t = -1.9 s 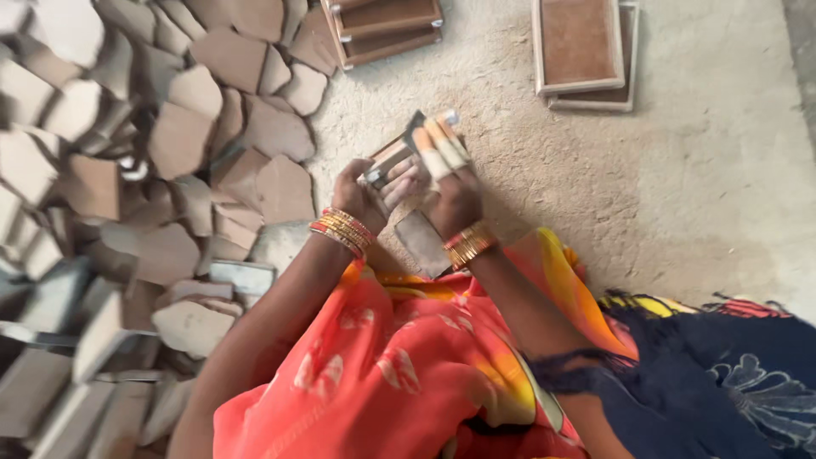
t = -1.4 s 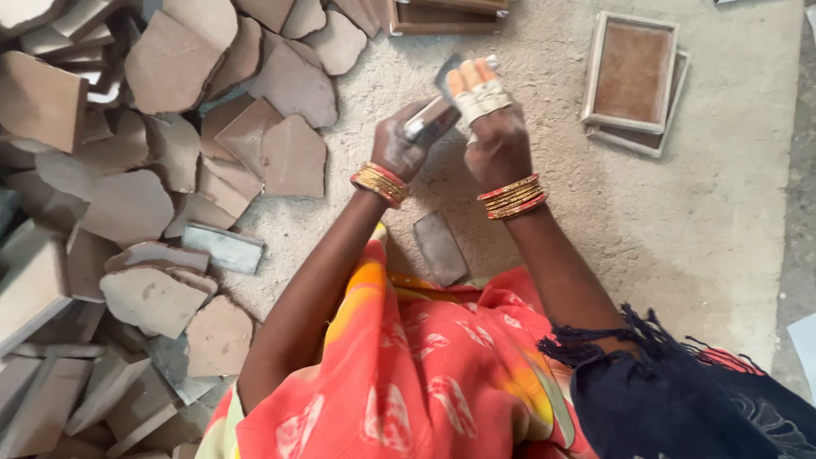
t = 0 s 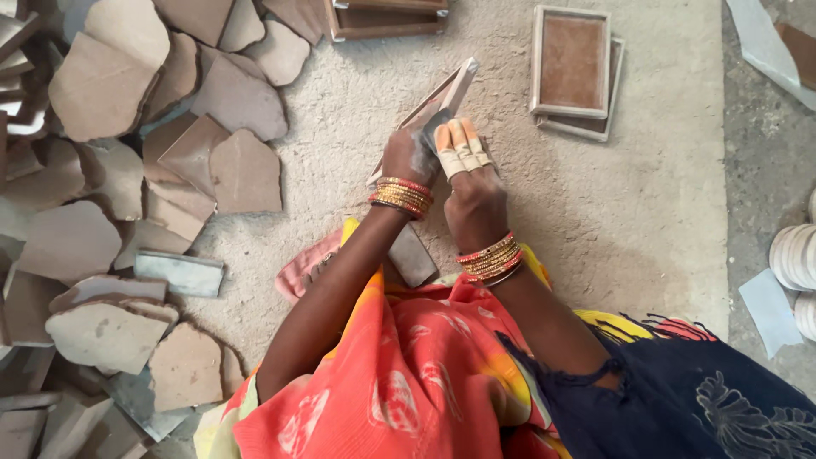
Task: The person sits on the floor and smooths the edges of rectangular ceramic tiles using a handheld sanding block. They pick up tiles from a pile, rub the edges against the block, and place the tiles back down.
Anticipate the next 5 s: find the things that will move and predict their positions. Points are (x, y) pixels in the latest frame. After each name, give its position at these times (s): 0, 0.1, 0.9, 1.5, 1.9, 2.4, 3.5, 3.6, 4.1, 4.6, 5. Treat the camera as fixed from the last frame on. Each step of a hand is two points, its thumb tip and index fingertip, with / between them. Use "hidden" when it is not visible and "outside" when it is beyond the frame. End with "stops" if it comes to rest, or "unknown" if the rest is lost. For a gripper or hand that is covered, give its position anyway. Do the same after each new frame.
rectangular brown tile with pale raised rim: (427, 117) (425, 115) (430, 118) (415, 137) (405, 143) (408, 141) (425, 113) (423, 109) (428, 135) (423, 135) (420, 141)
small dark sanding pad: (440, 128) (435, 119) (421, 140) (542, 76) (558, 123) (566, 110) (449, 104) (459, 71) (478, 64) (465, 76) (467, 73)
rectangular brown tile with pale raised rim: (571, 61) (571, 61) (571, 61) (575, 74) stops
left hand: (446, 137)/(435, 139) (445, 132)/(435, 132) (423, 153)/(422, 126) (391, 175)/(403, 144) (391, 175)/(395, 150) (392, 176)/(398, 143) (412, 153)/(420, 107) (416, 159)/(418, 111) (435, 155)/(444, 113) (430, 154)/(433, 117) (426, 165)/(432, 132)
right hand: (468, 171)/(445, 123) (466, 157)/(446, 112) (448, 189)/(437, 152) (526, 111)/(533, 111) (560, 130)/(570, 121) (565, 126)/(565, 120) (463, 150)/(458, 136) (479, 108)/(475, 108) (493, 108)/(487, 100) (486, 122)/(480, 114) (481, 122)/(473, 108)

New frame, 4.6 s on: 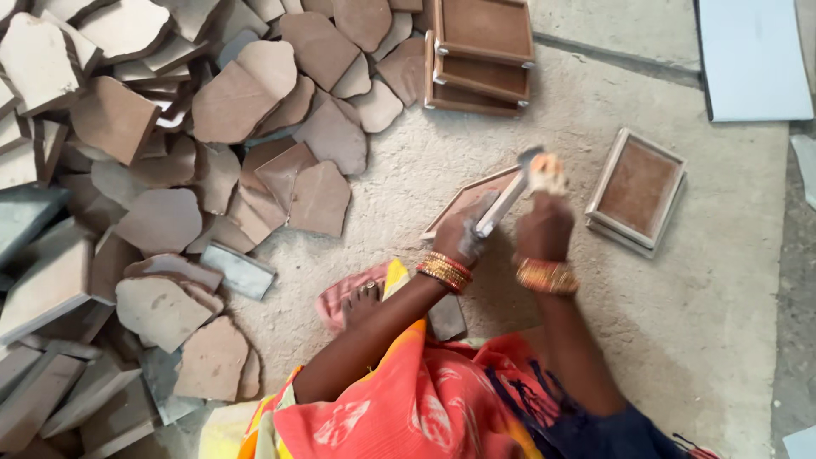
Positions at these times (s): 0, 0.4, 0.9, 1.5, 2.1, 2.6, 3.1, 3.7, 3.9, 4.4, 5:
small dark sanding pad: (532, 162) (535, 160) (519, 180) (507, 199) (518, 170) (521, 169) (542, 183) (515, 198) (477, 200) (453, 224) (454, 204)
left hand: (484, 222)/(495, 190) (479, 231)/(491, 204) (467, 236)/(475, 213) (482, 231)/(488, 204) (459, 237)/(471, 210) (467, 240)/(480, 215) (471, 244)/(480, 212) (476, 223)/(468, 210) (467, 227)/(460, 209) (469, 238)/(463, 230) (452, 241)/(461, 225)
right hand: (542, 206)/(538, 198) (538, 205)/(533, 191) (527, 217)/(528, 187) (519, 225)/(516, 215) (516, 208)/(516, 199) (534, 198)/(527, 178) (543, 211)/(539, 186) (523, 238)/(521, 215) (494, 257)/(492, 216) (489, 258)/(477, 211) (482, 239)/(474, 197)

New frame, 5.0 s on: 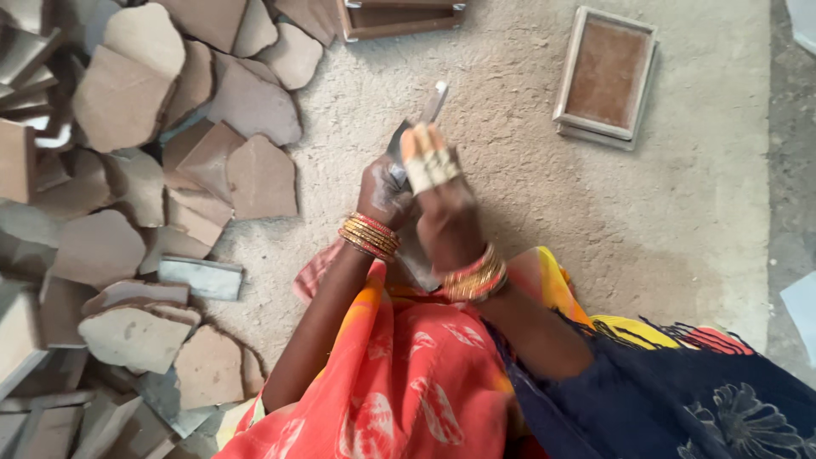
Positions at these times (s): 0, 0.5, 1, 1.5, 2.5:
rectangular brown tile with pale raised rim: (425, 128) (436, 137) (443, 130) (429, 175) (375, 126)
small dark sanding pad: (402, 143) (428, 135) (427, 156) (463, 117) (347, 158)
left hand: (417, 181)/(422, 162) (433, 181)/(438, 160) (443, 177)/(443, 171) (436, 212)/(442, 167) (380, 187)/(378, 180)
right hand: (442, 173)/(421, 129) (453, 177)/(434, 132) (469, 181)/(448, 136) (480, 155)/(474, 139) (387, 196)/(359, 147)

